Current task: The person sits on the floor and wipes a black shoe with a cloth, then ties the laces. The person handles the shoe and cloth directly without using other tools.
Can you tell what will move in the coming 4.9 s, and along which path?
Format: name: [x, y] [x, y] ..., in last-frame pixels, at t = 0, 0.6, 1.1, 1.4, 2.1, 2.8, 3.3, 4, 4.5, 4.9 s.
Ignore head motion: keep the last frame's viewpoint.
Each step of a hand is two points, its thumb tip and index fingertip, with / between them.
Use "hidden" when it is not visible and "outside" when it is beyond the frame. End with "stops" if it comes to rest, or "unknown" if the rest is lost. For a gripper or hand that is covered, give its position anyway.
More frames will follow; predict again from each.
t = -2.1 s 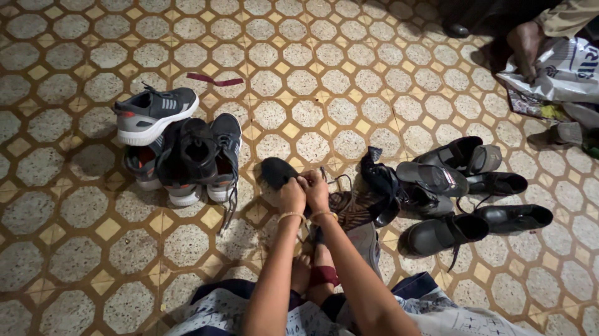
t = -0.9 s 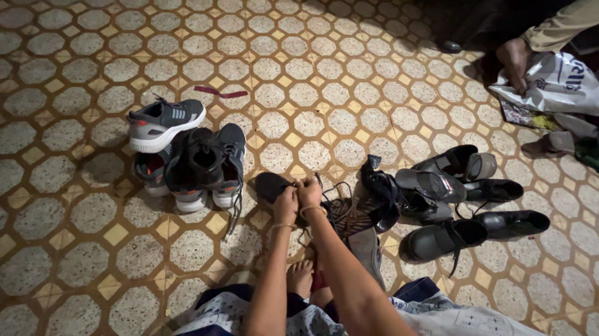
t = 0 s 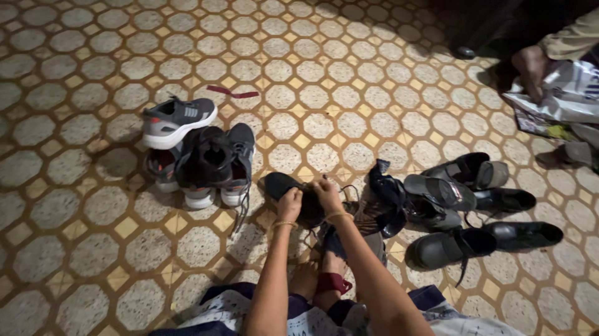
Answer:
black leather lace-up shoe: [292, 195] [277, 168] [270, 178] [270, 179] [272, 184] [296, 165] [329, 144] [325, 179] [328, 187] [318, 183]
left hand: [300, 189]/[300, 190] [277, 182]/[273, 175] [267, 186]/[262, 177] [267, 185]/[263, 177] [269, 183]/[267, 178] [295, 168]/[291, 171] [323, 140]/[319, 140] [325, 176]/[323, 178] [322, 188]/[322, 186] [322, 186]/[320, 187]
right hand: [311, 183]/[310, 186] [294, 187]/[292, 185] [278, 198]/[279, 194] [281, 190]/[283, 186] [270, 181]/[271, 178] [528, 257]/[542, 246] [583, 274]/outside [530, 228]/[536, 221] [339, 187]/[339, 181] [325, 187]/[332, 182]

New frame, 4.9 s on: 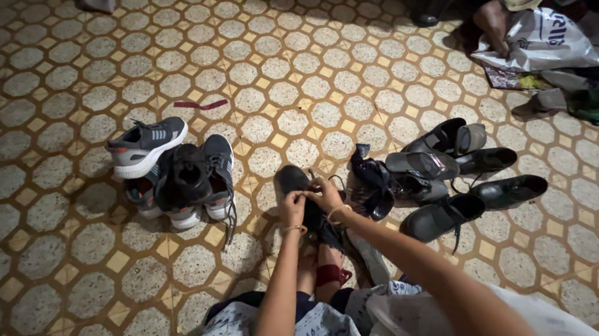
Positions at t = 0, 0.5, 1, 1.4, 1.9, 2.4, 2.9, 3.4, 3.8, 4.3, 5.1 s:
black leather lace-up shoe: [299, 191] [298, 192] [294, 193] [291, 194] [292, 199] [287, 190] [284, 194] [281, 193] [281, 197] [286, 197] [296, 195]
black shoelace: hidden hidden [319, 188] [319, 189] [290, 193] [294, 188] [286, 196] [323, 175] [314, 192] [302, 191] [280, 185]
left hand: [303, 194]/[302, 194] [299, 190]/[299, 195] [304, 195]/[303, 197] [301, 193]/[300, 195] [275, 183]/[270, 191] [266, 172]/[264, 179] [253, 170]/[257, 178] [245, 169]/[250, 180] [275, 168]/[270, 174] [283, 196]/[284, 193] [290, 196]/[284, 188]
right hand: [306, 194]/[311, 188] [304, 194]/[304, 183] [306, 187]/[308, 188] [304, 187]/[306, 189] [304, 200]/[301, 193] [296, 192]/[305, 193] [315, 187]/[313, 189] [402, 139]/[395, 147] [324, 165]/[327, 157] [300, 173]/[291, 180] [276, 185]/[271, 183]

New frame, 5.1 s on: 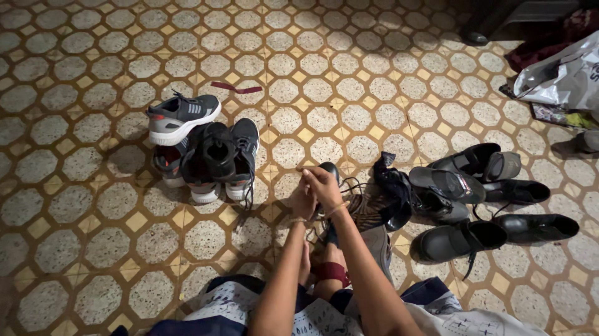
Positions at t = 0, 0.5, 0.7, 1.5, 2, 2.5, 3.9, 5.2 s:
black leather lace-up shoe: [321, 187] [317, 194] [317, 194] [317, 194] [317, 194] [317, 194] [305, 184] [318, 170]
black shoelace: [309, 174] [307, 168] [311, 167] [309, 167] [307, 166] [311, 168] [320, 182] [312, 175]
left hand: [314, 186]/[309, 178] [305, 166]/[302, 165] [313, 166]/[309, 164] [309, 165]/[309, 163] [302, 159]/[304, 162] [309, 165]/[306, 164] [303, 170]/[309, 181] [284, 158]/[293, 171]
right hand: [305, 172]/[300, 170] [314, 171]/[312, 163] [315, 172]/[316, 157] [314, 171]/[313, 159] [312, 171]/[310, 159] [313, 172]/[313, 161] [315, 176]/[316, 173] [333, 162]/[334, 161]

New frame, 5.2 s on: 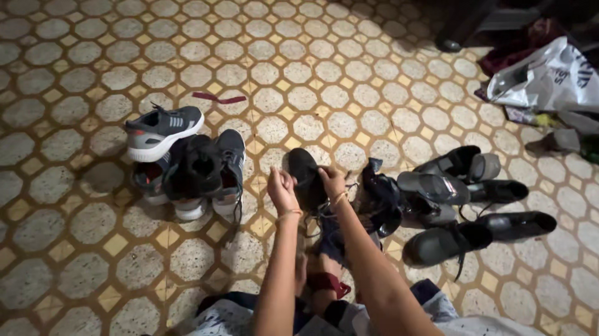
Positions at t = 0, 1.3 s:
black shoelace: [299, 184] [273, 154]
left hand: [271, 169]/[281, 181] [155, 113]/[173, 134]
right hand: [320, 170]/[320, 168] [323, 182]/[324, 176]

